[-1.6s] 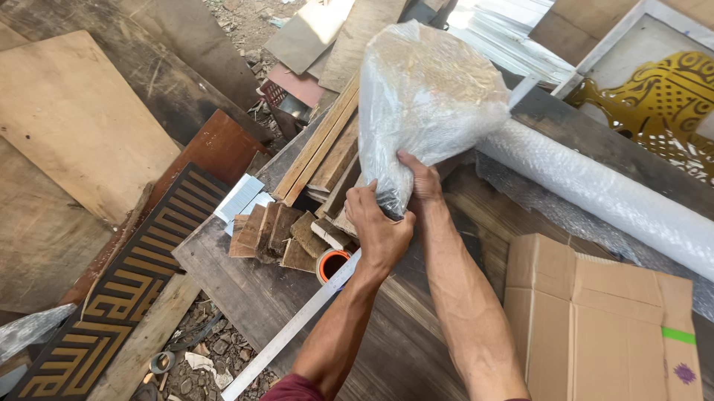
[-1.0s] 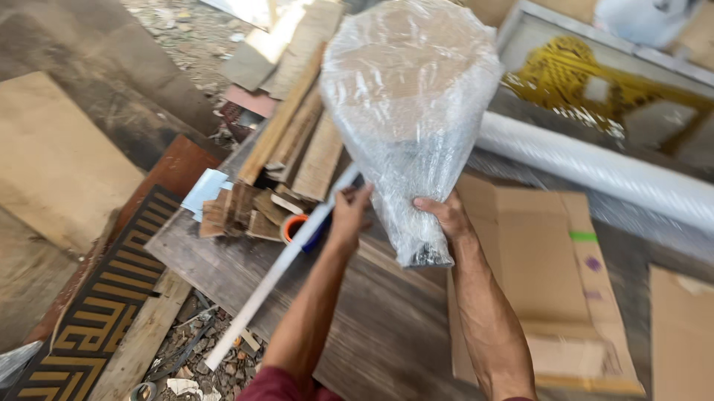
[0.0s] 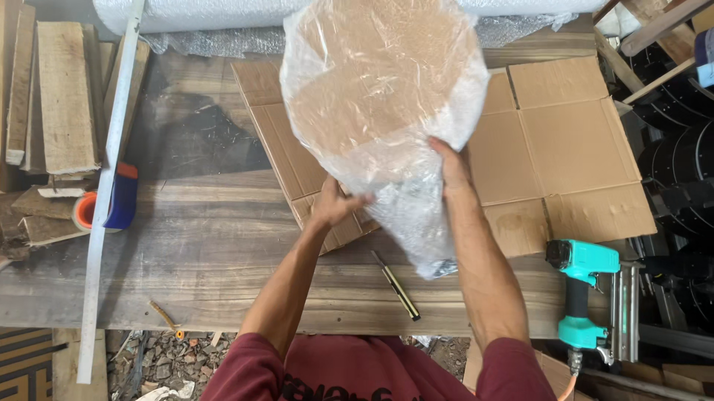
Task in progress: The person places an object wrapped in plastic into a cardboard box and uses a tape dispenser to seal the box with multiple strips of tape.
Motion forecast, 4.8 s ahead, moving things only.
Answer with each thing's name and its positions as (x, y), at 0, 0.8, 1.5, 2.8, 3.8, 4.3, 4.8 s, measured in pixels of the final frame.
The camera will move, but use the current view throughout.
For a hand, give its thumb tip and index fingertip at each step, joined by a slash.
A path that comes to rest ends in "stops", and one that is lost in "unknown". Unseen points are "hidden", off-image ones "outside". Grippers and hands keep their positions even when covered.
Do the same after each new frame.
bubble-wrapped round object: (388, 111) (536, 106) (391, 143) (407, 145) (423, 136) stops
cardboard box with green tape mark: (296, 156) (343, 134) (285, 162) (319, 156) (319, 139) (314, 133) (312, 131)
left hand: (373, 208)/(348, 167) (379, 186)/(377, 158) (284, 201)/(280, 186) (360, 209)/(343, 186) (304, 184)/(261, 156) (286, 218)/(248, 178) (274, 228)/(249, 182)
right hand: (421, 134)/(430, 137) (551, 134)/(634, 97) (422, 138)/(423, 113) (425, 166)/(404, 130) (360, 211)/(391, 172) (353, 211)/(387, 169) (400, 185)/(388, 184)

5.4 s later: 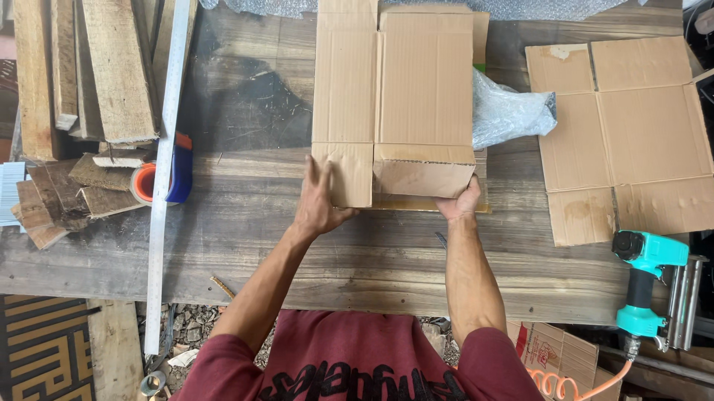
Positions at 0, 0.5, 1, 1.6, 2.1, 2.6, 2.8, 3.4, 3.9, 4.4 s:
left hand: (358, 213)/(331, 158) (336, 195)/(333, 186) (344, 192)/(330, 187) (336, 181)/(313, 162) (324, 154)/(312, 166) (326, 157)/(316, 162) (329, 157)/(319, 160) (326, 156)/(317, 160) (212, 193)/(178, 183) (212, 188)/(203, 187)
right hand: (466, 169)/(455, 161) (483, 165)/(501, 141) (445, 191)/(468, 152) (393, 183)/(396, 144) (394, 181)/(395, 149) (371, 183)/(393, 147) (356, 173)/(387, 141) (364, 170)/(382, 142) (294, 191)/(301, 155) (235, 210)/(229, 176)

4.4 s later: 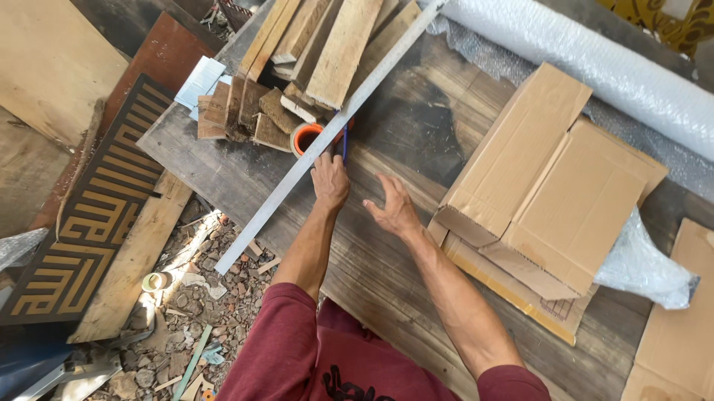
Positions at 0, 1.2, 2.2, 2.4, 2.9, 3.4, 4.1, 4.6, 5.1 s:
orange and blue tape dispenser: (317, 139) (321, 140) (320, 139) (319, 137) (329, 143) (409, 191) (468, 307) (459, 314) (478, 308)
long metal ruler: (335, 126) (348, 113) (306, 86) (291, 84) (290, 74) (300, 119) stops
left hand: (343, 170)/(338, 166) (338, 154)/(334, 154) (284, 131)/(274, 132) (279, 130)/(266, 130) (290, 128)/(267, 114) (393, 175)/(382, 148) (468, 241)/(458, 261) (458, 239)/(450, 260) (417, 233)/(425, 257)
right hand: (365, 204)/(376, 174) (335, 150)/(340, 149) (330, 147)/(345, 143) (319, 145)/(347, 142) (333, 153)/(343, 148) (419, 194)/(413, 182) (458, 314)/(449, 277) (461, 330)/(451, 292) (485, 327)/(479, 272)

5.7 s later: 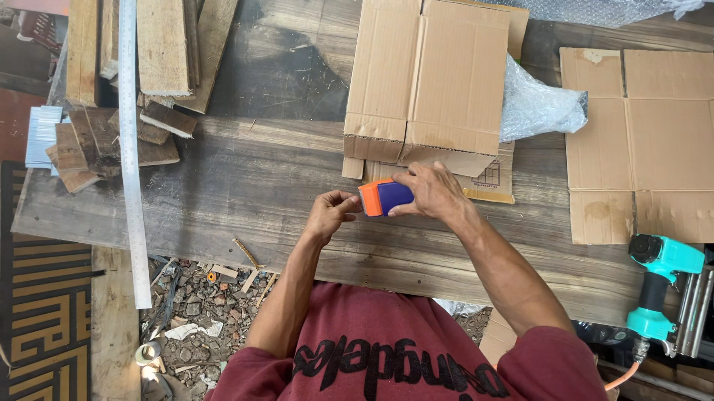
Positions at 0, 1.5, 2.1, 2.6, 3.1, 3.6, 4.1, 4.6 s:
orange and blue tape dispenser: (390, 196) (406, 154) (408, 167) (408, 116) (374, 88) (379, 77) (379, 61) (372, 67)
left hand: (358, 198)/(358, 199) (354, 182)/(349, 177) (356, 163)/(357, 157) (354, 157)/(352, 154) (351, 153)/(350, 153) (349, 154)/(347, 153) (362, 145)/(357, 111) (357, 120)/(358, 115)
right hand: (394, 214)/(393, 180) (398, 191)/(392, 164) (407, 211)/(392, 178) (397, 140)/(400, 129) (364, 118)/(367, 112) (375, 93)/(383, 103) (373, 71)/(380, 72) (376, 81)/(371, 62)

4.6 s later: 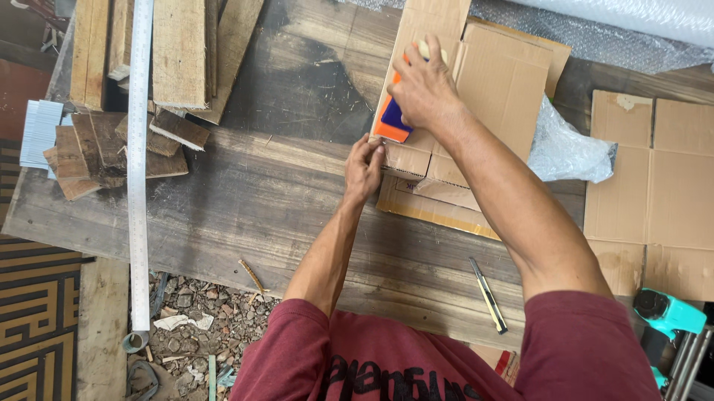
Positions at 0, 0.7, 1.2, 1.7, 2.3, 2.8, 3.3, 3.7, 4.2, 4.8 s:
cardboard box with green tape mark: (463, 109) (469, 107) (472, 96) (465, 95) (470, 99) (473, 91) (474, 89) (471, 83) (475, 75) (471, 66)
orange and blue tape dispenser: (404, 98) (374, 86) (397, 77) (398, 51) (426, 39) (417, 43) (417, 42) (421, 3) (420, 3) outside
left hand: (380, 148)/(381, 141) (389, 148)/(381, 151) (383, 143)/(377, 150) (389, 150)/(372, 153) (409, 183)/(390, 182) (405, 170)/(387, 138) (399, 147)/(406, 126) (422, 146)/(407, 125) (436, 112)/(410, 85) (444, 127)/(412, 80)
right hand: (406, 113)/(403, 92) (370, 79)/(383, 71) (397, 56)/(394, 56) (392, 23)/(392, 23) outside (410, 15)/(412, 14) (410, 18)/(411, 19) outside outside outside

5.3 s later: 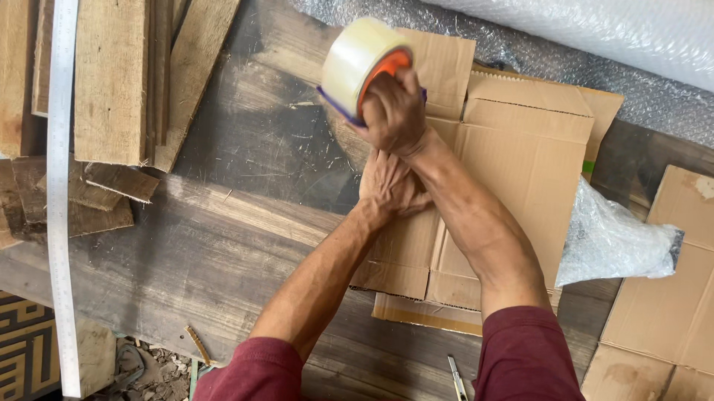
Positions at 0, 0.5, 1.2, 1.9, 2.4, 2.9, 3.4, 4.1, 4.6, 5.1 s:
cardboard box with green tape mark: (469, 200) (475, 197) (471, 205) (467, 214) (473, 235) (469, 211) (465, 224) stops
orange and blue tape dispenser: (366, 74) (480, 42) (506, 308) (490, 377) (486, 378) outside outside stops
left hand: (441, 189)/(425, 128) (452, 193)/(416, 120) (453, 203)/(425, 114) (381, 260)/(361, 222) (389, 294)/(363, 242) (363, 286)/(354, 262) (393, 316)/(400, 303) (412, 306)/(438, 291) (423, 299)/(437, 287) (423, 298)/(439, 283)
right hand: (336, 100)/(366, 101) (443, 57)/(492, 38) (459, 250)/(485, 228) (450, 338)/(470, 329) (453, 352)/(465, 337) (497, 379)/(503, 365) (441, 350)/(452, 323) (482, 309)/(490, 294) (467, 311)/(466, 295) (459, 304)/(460, 287)

